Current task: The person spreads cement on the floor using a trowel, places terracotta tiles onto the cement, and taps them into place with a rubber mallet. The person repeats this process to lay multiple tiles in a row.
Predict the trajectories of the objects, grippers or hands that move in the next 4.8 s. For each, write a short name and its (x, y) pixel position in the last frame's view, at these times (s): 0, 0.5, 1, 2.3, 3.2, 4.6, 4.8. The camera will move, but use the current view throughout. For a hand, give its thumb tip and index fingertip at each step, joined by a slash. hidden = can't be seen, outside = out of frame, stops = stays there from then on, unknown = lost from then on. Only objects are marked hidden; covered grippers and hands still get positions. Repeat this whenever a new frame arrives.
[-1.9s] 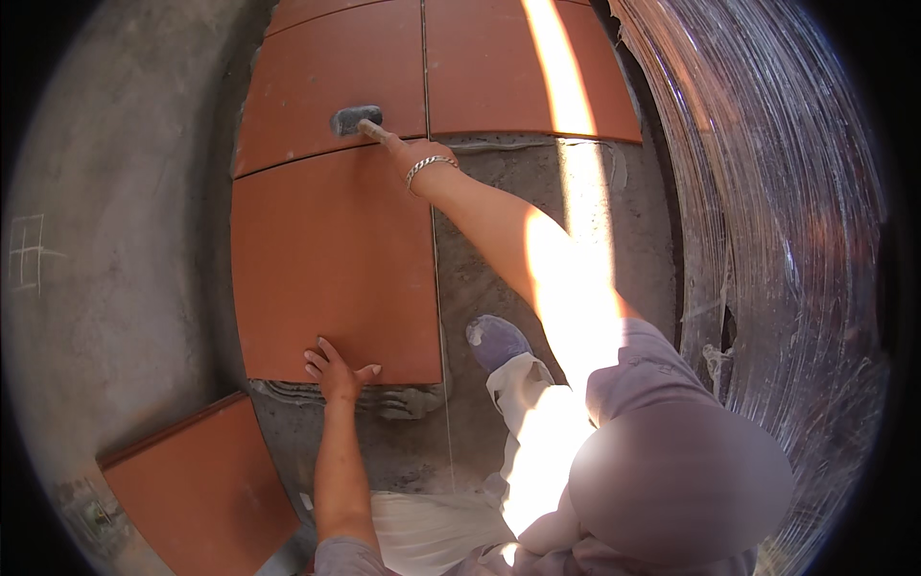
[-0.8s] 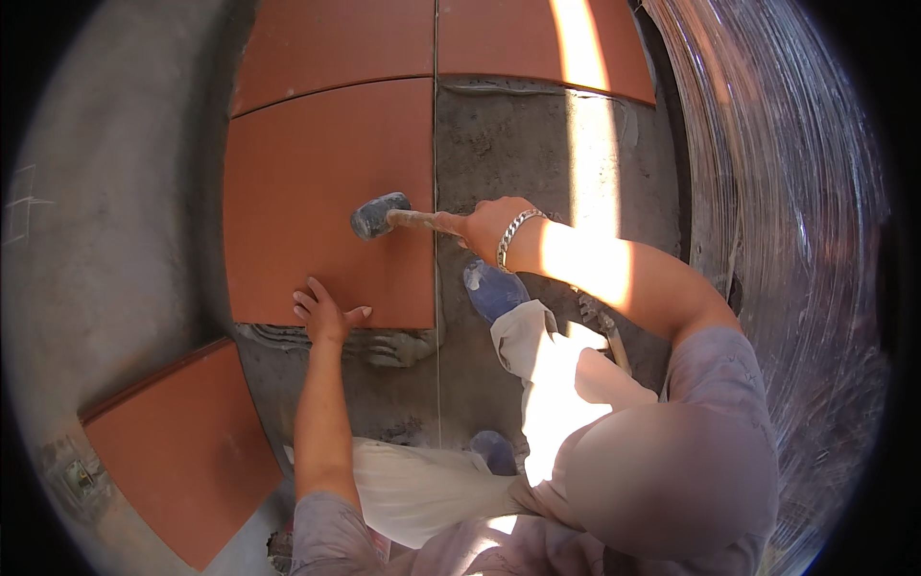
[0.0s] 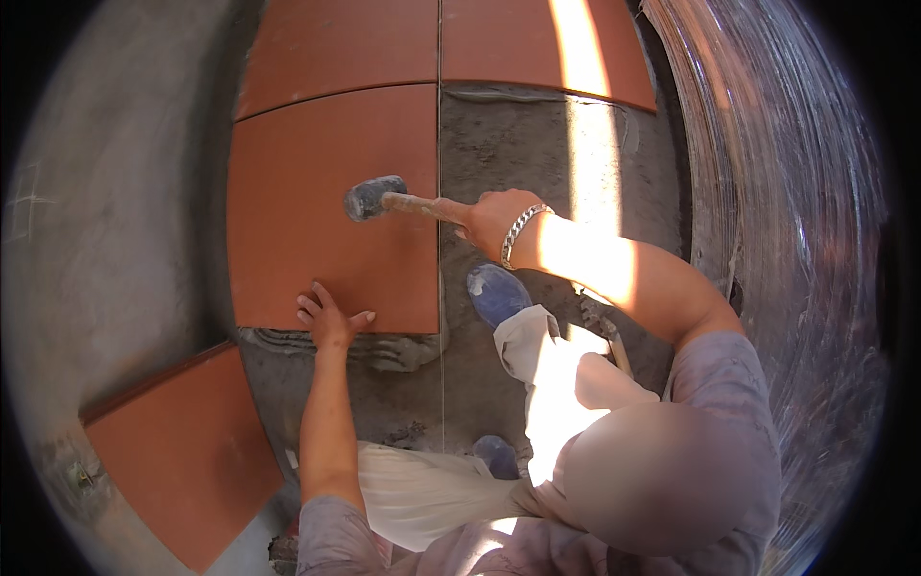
rubber mallet with wooden handle: (401, 203) (417, 180) (414, 179) (433, 182) (422, 221) (415, 264) (416, 262)
left hand: (371, 318)/(313, 285) (371, 317)/(314, 284) (371, 316)/(315, 284) (379, 315)/(319, 285) (425, 323)/(411, 311) (436, 324)/(412, 303) (434, 326)/(412, 305)
right hand: (468, 233)/(440, 204) (474, 215)/(444, 184) (470, 207)/(441, 177) (481, 226)/(496, 216) (457, 255)/(469, 243) (452, 274)/(466, 255) (453, 273)/(469, 254)

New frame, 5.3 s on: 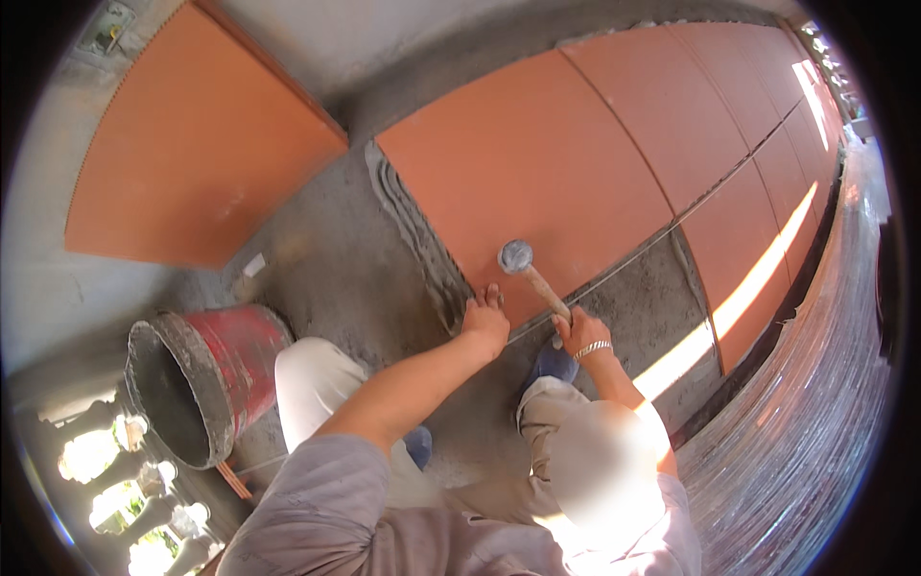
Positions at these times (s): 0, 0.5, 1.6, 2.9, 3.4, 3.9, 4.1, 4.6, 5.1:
rubber mallet with wooden handle: (534, 278) (563, 270) (594, 278) (618, 295) (340, 264) (332, 278) (324, 275) (317, 297) (317, 297)
notched trowel: hidden hidden hidden hidden hidden hidden hidden (674, 412) (636, 347)
left hand: (492, 323)/(493, 297) (490, 318)/(491, 292) (481, 281)/(500, 259) (582, 297)/(582, 283) (350, 284)/(340, 268) (338, 302)/(325, 288) (339, 295)/(324, 279) (421, 277)/(415, 251) (396, 297)/(393, 270)
right hand: (554, 318)/(572, 322) (567, 310)/(581, 316) (574, 315)/(581, 325) (566, 360)/(575, 338) (550, 468)/(557, 470) (569, 457)/(575, 459) (575, 463)/(581, 465) (627, 456)/(634, 455) (625, 425)/(637, 414)

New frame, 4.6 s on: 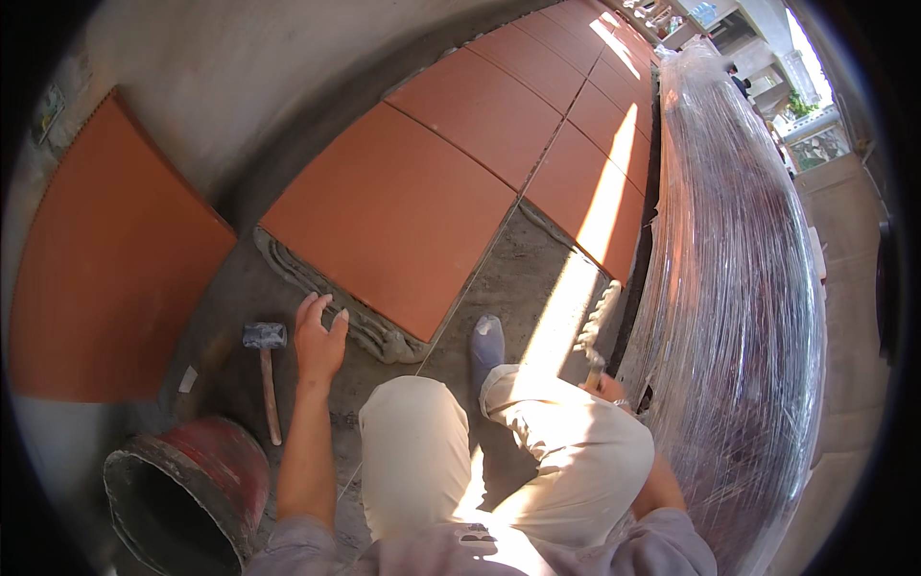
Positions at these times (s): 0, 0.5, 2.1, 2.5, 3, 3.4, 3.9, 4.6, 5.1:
notched trowel: (597, 328) (536, 298) (270, 324) (237, 392) (274, 425) (280, 470) (275, 495) (518, 366) (532, 385)
red cement bucket: (189, 497) (189, 497) (201, 450) (223, 454) (234, 483) (240, 481) (246, 476) (242, 470) (238, 471)
left hand: (342, 317)/(327, 300) (334, 332)/(322, 313) (123, 503)/(120, 476) (180, 513)/(141, 471) (222, 543)/(167, 508) (222, 544)/(166, 507) (222, 546)/(167, 503) (197, 551)/(151, 498) (191, 551)/(151, 502)
right hand: (583, 382)/(589, 379) (564, 359)/(569, 347) (375, 389)/(376, 363) (260, 390)/(252, 373) (301, 428)/(303, 415) (305, 477)/(310, 453) (307, 499)/(314, 471) (555, 395)/(560, 391) (540, 412)/(550, 409)

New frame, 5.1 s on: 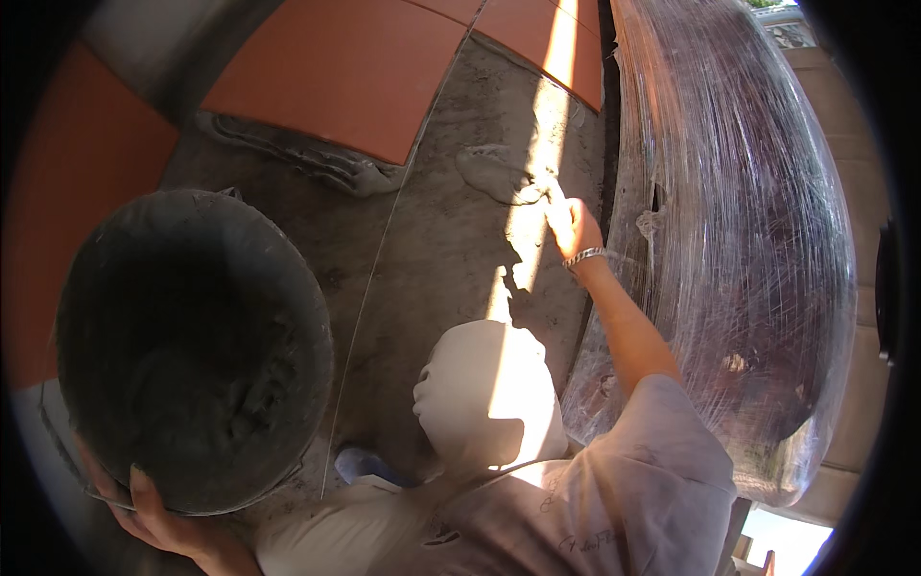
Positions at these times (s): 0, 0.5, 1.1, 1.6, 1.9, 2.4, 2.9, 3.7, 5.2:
notched trowel: (530, 187) (574, 286) (444, 153) (200, 276) (213, 305) (216, 352) (248, 327) (489, 71) (159, 282)
red cement bucket: (194, 351) (194, 348) (167, 367) (165, 385) (166, 389) (170, 379) (174, 370) (169, 364) (151, 401)
left hand: (127, 475)/(86, 422) (120, 463)/(82, 424) (145, 462)/(87, 408) (175, 456)/(99, 400) (178, 460)/(96, 405) unknown
right hand: (547, 215)/(557, 214) (567, 299)/(558, 311) (492, 218)/(487, 228) (222, 268)/(222, 263) (234, 295)/(238, 291) (231, 350)/(240, 328) (326, 305)/(331, 282) (534, 147)/(544, 118) (198, 277)/(201, 269)

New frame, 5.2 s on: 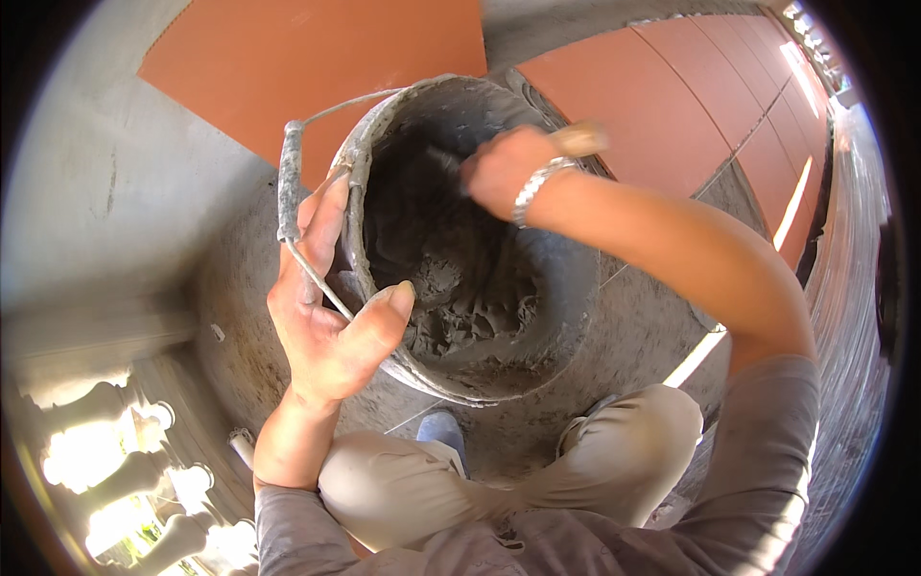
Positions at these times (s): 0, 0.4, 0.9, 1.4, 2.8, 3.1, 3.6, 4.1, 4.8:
notched trowel: (449, 166) (469, 255) (451, 301) (495, 284) (483, 238) (489, 272) (475, 287) (706, 274) (748, 316)
red cement bucket: (463, 240) (458, 239) (457, 241) (453, 241) (466, 234) (468, 234) (466, 228) (455, 228) (444, 226)
left hand: (398, 298)/(348, 177) (390, 295)/(337, 178) (388, 291)/(336, 176) (373, 293)/(322, 191) (411, 280)/(356, 171) (404, 279)/(348, 174) (393, 272)/(340, 177) (363, 252)/(325, 175) (342, 242)/(306, 172)
right hand: (492, 192)/(495, 188) (509, 256)/(505, 249) (505, 302)/(505, 288) (569, 308)/(571, 286) (518, 244)/(519, 242) (514, 287)/(521, 269) (532, 301)/(541, 280) (724, 326)/(732, 330) (728, 348)/(735, 356)

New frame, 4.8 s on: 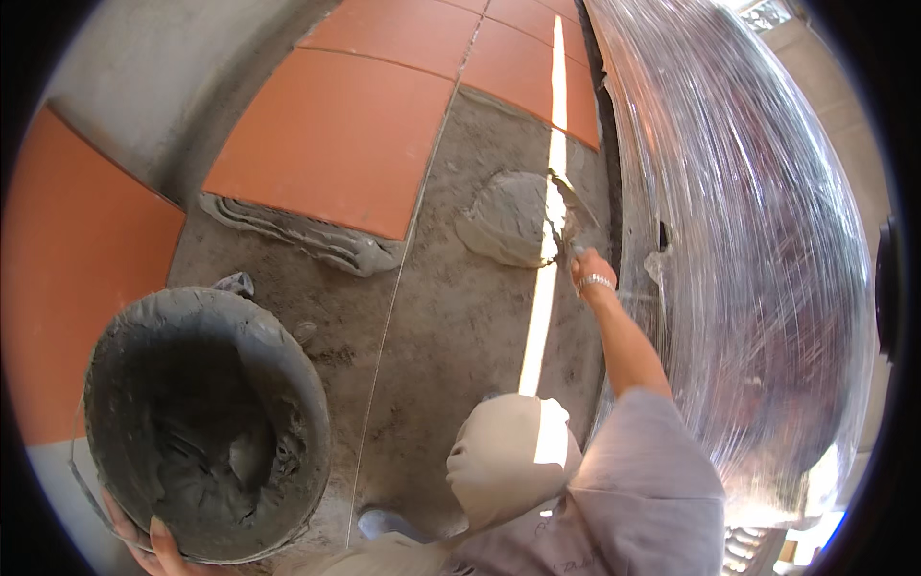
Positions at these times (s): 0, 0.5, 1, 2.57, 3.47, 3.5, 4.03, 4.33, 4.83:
notched trowel: (573, 216) (461, 170) (245, 366) (551, 228) (490, 261) (489, 257) (470, 272) (491, 269) (552, 193)
red cement bucket: (207, 425) (199, 430) (202, 429) (185, 495) stops
left hand: (149, 526)/(108, 481) (158, 526)/(110, 476) (180, 504)/(112, 460) (128, 536)/(119, 536) (195, 376)/(153, 315) (248, 347)/(212, 284) (326, 313)/(321, 294) (326, 331)/(318, 301) (327, 340)/(315, 303)
right hand: (573, 261)/(588, 260) (492, 261)/(508, 240) (285, 362)/(291, 356) (569, 265)/(582, 260) (510, 292)/(513, 286) (513, 292)/(516, 287) (509, 297)/(508, 288) (515, 309)/(528, 306) (557, 218)/(563, 223)

